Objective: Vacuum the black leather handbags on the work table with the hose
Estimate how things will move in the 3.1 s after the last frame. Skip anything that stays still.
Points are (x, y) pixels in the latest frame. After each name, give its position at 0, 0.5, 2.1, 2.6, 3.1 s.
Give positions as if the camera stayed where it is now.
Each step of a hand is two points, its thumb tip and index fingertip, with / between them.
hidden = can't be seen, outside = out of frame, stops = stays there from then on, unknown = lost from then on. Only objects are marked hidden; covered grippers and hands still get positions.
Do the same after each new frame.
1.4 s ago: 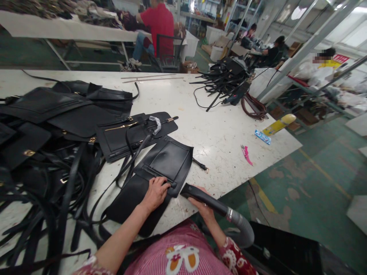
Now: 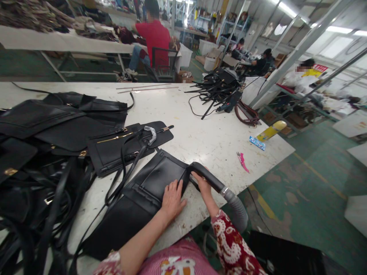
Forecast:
vacuum hose with black nozzle: (216, 183) (231, 194) (216, 185) (193, 170) (197, 173)
black leather handbag: (140, 202) (133, 198) (137, 204) (134, 217) (133, 216)
left hand: (183, 199)/(181, 181) (169, 181)/(177, 173) (176, 196)/(185, 184) (175, 215)/(186, 203) (171, 222)/(185, 206)
right hand: (194, 174)/(199, 168) (205, 181)/(211, 174) (195, 179)/(199, 173) (173, 168)/(175, 164) (177, 170)/(181, 166)

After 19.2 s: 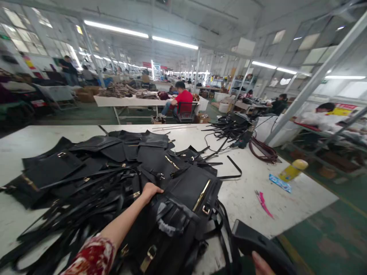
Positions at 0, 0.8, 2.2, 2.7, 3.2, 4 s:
vacuum hose with black nozzle: hidden (224, 212) (201, 211) (231, 208) (227, 205) (219, 200)
black leather handbag with gold zipper: (181, 210) (174, 206) (173, 198) (179, 195) (167, 203) (165, 204)
left hand: (165, 191)/(160, 189) (162, 204)/(158, 191) (155, 189)/(154, 183) (173, 177)/(168, 170) (150, 190)/(147, 187) (151, 197)/(148, 192)

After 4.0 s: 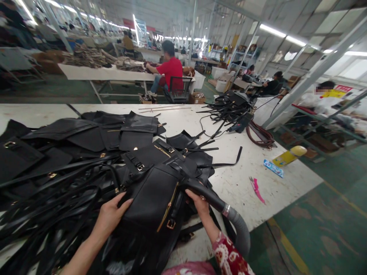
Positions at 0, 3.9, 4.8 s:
vacuum hose with black nozzle: (214, 200) (239, 215) (199, 185)
black leather handbag with gold zipper: (150, 205) (124, 211) (126, 213)
left hand: (131, 200)/(129, 192) (164, 215)/(174, 203) (169, 217)/(177, 211)
right hand: (190, 190)/(194, 183) (205, 198)/(210, 187) (177, 178)/(179, 172)

